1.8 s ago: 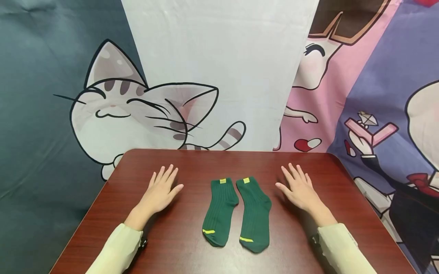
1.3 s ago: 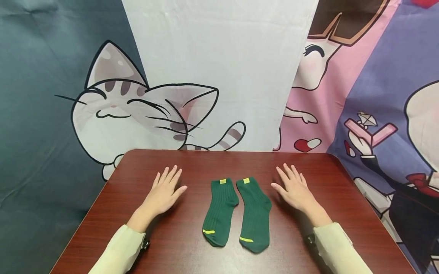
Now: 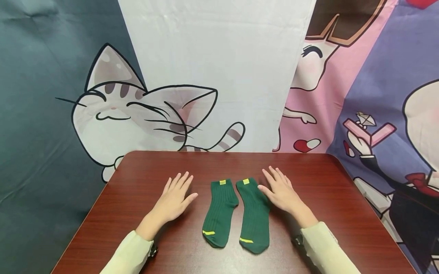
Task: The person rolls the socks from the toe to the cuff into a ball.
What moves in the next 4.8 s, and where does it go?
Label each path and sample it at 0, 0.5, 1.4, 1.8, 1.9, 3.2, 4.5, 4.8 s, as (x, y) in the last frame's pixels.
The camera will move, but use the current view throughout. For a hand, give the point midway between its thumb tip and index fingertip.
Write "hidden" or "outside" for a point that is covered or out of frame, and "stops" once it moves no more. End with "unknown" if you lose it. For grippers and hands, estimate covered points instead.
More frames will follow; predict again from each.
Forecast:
green sock with yellow marks: (220, 214) (220, 214) (220, 214) (220, 214) (220, 214) (220, 214) (225, 208) (227, 205)
left hand: (193, 186) (197, 190) (202, 197) (205, 203) (206, 206) (209, 223) (213, 218) (215, 216)
right hand: (261, 179) (257, 180) (245, 184) (240, 185) (239, 186) (230, 190) (232, 184) (235, 182)

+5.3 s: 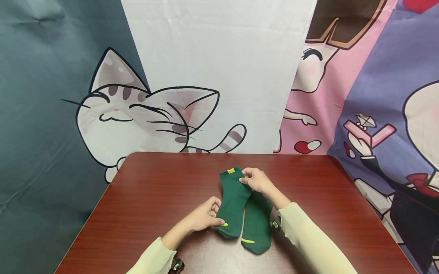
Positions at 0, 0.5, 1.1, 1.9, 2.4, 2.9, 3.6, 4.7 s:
green sock with yellow marks: (234, 203) (241, 204) (249, 206) (257, 210) (258, 214) stops
left hand: (222, 217) (231, 218) (239, 221) (247, 227) (247, 233) (251, 236) (253, 250) (249, 250)
right hand: (241, 180) (247, 181) (254, 182) (259, 186) (260, 192) (263, 194) (264, 194) (262, 240)

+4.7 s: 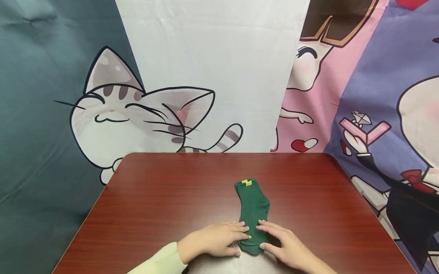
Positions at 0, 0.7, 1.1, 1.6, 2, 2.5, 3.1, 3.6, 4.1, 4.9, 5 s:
left hand: (246, 249) (244, 248) (246, 249) (245, 246) (244, 243) (248, 248) (247, 248) (247, 244) (247, 239) stops
right hand: (258, 238) (259, 252) (258, 251) (260, 247) (260, 244) (259, 249) (258, 248) (259, 245) (261, 242) stops

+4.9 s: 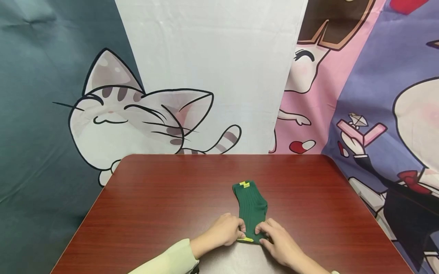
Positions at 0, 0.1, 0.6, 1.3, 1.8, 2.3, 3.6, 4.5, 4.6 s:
green sock with yellow marks: hidden hidden (257, 239) (252, 237) (253, 234) (252, 233) stops

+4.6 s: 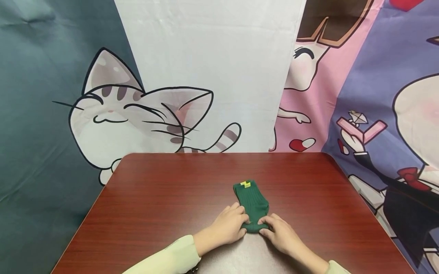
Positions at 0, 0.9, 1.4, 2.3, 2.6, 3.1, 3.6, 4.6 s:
left hand: (247, 230) (246, 226) (246, 225) (248, 227) (248, 227) (248, 227) (247, 225) (248, 221)

